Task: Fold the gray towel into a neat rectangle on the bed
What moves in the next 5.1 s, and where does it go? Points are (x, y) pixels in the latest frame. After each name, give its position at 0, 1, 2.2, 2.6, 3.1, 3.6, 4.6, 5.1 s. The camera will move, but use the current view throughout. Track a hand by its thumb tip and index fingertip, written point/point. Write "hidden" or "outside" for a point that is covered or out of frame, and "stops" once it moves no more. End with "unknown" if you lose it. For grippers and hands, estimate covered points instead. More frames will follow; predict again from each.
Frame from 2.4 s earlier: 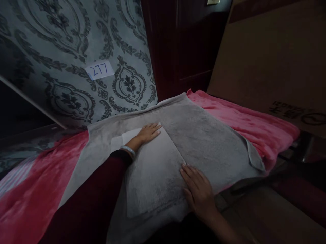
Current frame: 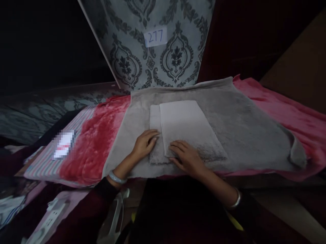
left hand: (155, 137)/(160, 134) (154, 132)/(161, 129) (175, 108)/(175, 101) (194, 115)/(195, 108) (189, 103)/(189, 101) (173, 119)/(175, 112) (152, 109)/(147, 106) (161, 108)/(158, 108)
right hand: (170, 156)/(167, 147) (168, 149)/(164, 143) (169, 151)/(162, 140) (174, 158)/(168, 143) (175, 158)/(169, 142) (171, 153)/(164, 143) (201, 111)/(201, 105) (194, 107)/(194, 105)

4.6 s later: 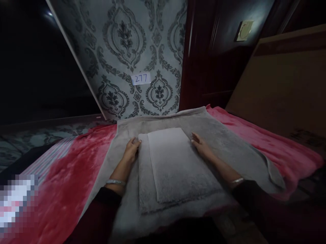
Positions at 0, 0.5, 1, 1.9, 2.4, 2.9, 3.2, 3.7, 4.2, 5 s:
small folded gray towel: (172, 165) (173, 164) (171, 149) (168, 159) (169, 160) (170, 162) (170, 162) stops
left hand: (142, 139)/(137, 136) (151, 138)/(148, 138) (150, 123)/(147, 120) (134, 183)/(136, 173) (147, 181)/(140, 166) (147, 185)/(140, 167) (146, 185)/(140, 167) (146, 184)/(140, 169) (147, 186)/(139, 169) (146, 196)/(140, 173)
right hand: (189, 139)/(188, 132) (182, 134)/(182, 132) unknown

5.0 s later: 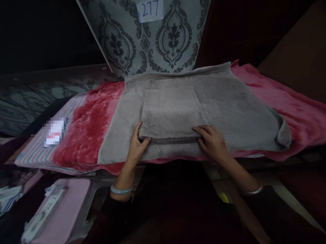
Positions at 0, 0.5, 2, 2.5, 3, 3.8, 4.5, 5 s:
small folded gray towel: (171, 113) (170, 113) (172, 113) (169, 117) (169, 119) (167, 121) (169, 113) (170, 112)
left hand: (148, 138)/(144, 121) (144, 139)/(144, 127) (149, 106)/(143, 100) (148, 92)/(145, 92) (147, 91)/(145, 94) (146, 96)/(144, 97) (144, 104)/(142, 104) unknown
right hand: (199, 136)/(190, 127) (199, 137)/(189, 131) (198, 111)/(195, 111) unknown

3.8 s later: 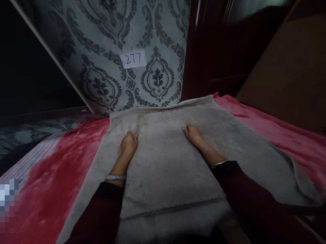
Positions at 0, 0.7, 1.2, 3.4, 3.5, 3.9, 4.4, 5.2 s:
left hand: (135, 136)/(133, 136) (133, 147)/(131, 146) unknown
right hand: (183, 129)/(183, 129) (188, 139)/(186, 141) (197, 155)/(194, 155) unknown

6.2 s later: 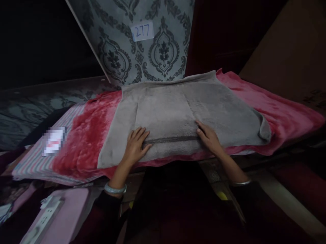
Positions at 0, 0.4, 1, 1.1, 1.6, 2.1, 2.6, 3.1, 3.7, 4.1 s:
left hand: (150, 143)/(149, 132) (155, 141)/(159, 134) (158, 140)/(159, 135) (157, 139)/(159, 136) (167, 138)/(168, 125) (167, 141)/(167, 130) (155, 132)/(151, 121) (157, 118)/(158, 110) (152, 106)/(150, 101) (144, 104)/(142, 100)
right hand: (196, 129)/(193, 121) (194, 129)/(191, 120) (197, 135)/(189, 128) (198, 136)/(189, 129) (181, 131)/(176, 122) (177, 135)/(174, 127) (166, 129)/(162, 119) (165, 110)/(162, 105) (168, 104)/(167, 99) (173, 101)/(173, 98)

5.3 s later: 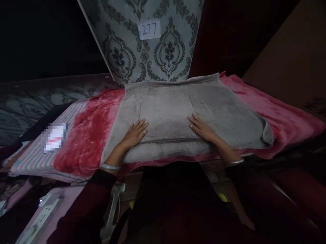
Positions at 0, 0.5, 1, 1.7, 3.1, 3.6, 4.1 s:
right hand: (189, 125)/(186, 117) (198, 127)/(198, 119) (198, 135)/(194, 124) (201, 136)/(194, 128) (201, 131)/(195, 125) (194, 129)/(193, 130) (181, 127)/(184, 128)

